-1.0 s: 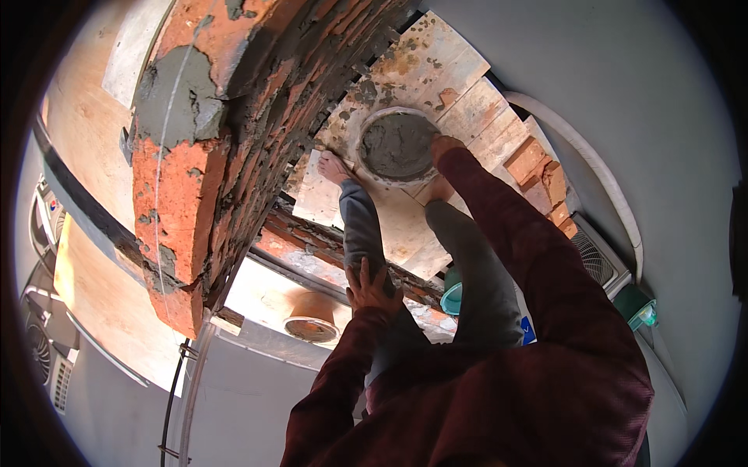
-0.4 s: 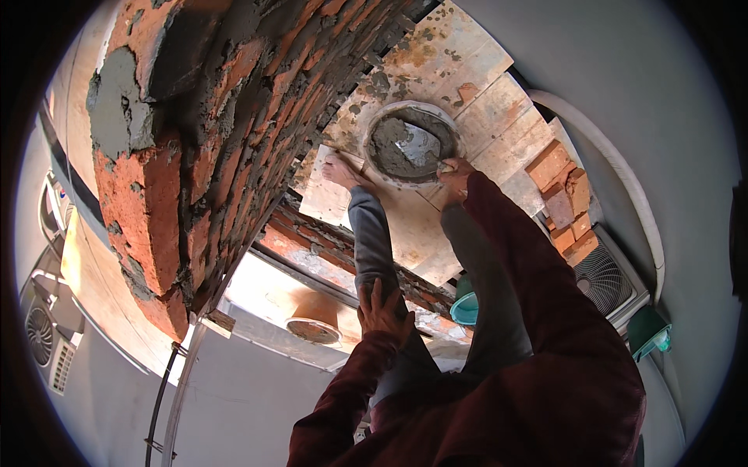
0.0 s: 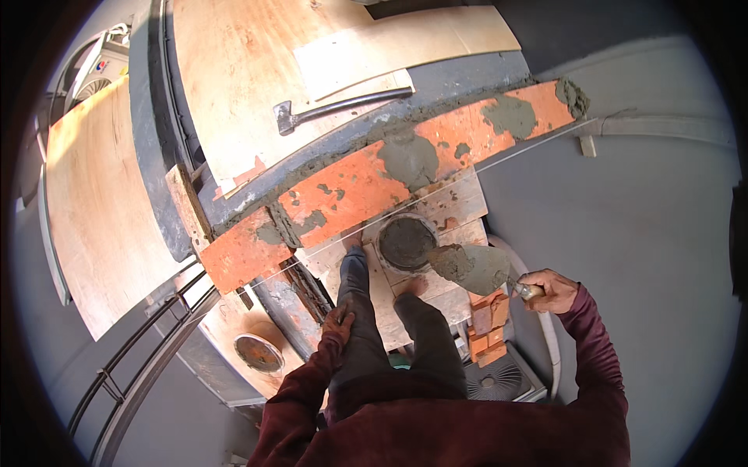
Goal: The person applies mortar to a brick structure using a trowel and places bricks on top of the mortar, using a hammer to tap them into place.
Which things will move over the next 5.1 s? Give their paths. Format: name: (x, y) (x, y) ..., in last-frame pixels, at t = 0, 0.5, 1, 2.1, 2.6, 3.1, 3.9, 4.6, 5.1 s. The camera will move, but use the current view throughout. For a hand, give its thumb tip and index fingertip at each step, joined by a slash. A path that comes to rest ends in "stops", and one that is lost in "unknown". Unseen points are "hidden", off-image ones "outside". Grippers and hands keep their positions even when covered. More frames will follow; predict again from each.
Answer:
steel trowel with wooden handle: (485, 273) (382, 45) (402, 77) (488, 164) (383, 132) (363, 146) (337, 148) (402, 131) (431, 82)
left hand: (354, 318)/(345, 307) (316, 356)/(314, 353) (331, 350)/(331, 348) (325, 338)/(332, 325) (374, 239)/(352, 202) (382, 242)/(352, 204) (381, 243)/(352, 205) (383, 247)/(355, 207) (358, 255)/(342, 199)
right hand: (526, 305)/(515, 295) (455, 73)/(436, 64) (464, 98)/(439, 74) (530, 246)/(536, 220) (419, 144)/(405, 131) (418, 170)/(407, 153) (375, 172)/(368, 150) (458, 154)/(447, 136) (510, 174)/(503, 128)

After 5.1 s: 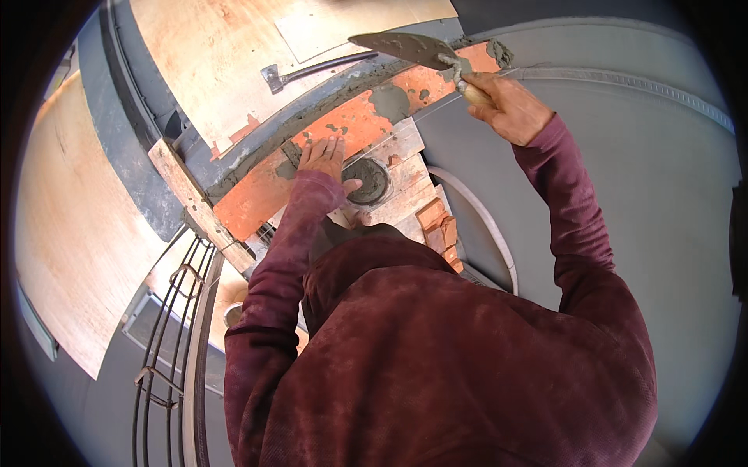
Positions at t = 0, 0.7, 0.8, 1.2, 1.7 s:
steel trowel with wooden handle: (427, 56) (484, 173) (484, 173) (393, 101) (300, 132)
left hand: (359, 179)/(340, 139) (308, 161)/(306, 149) (309, 161)/(304, 146) (338, 249)/(333, 225) (327, 213)/(297, 188)
right hand: (476, 109)/(469, 84) (476, 214)/(474, 202) (478, 208)/(473, 197) (438, 157)/(441, 130) (343, 136)/(332, 124)

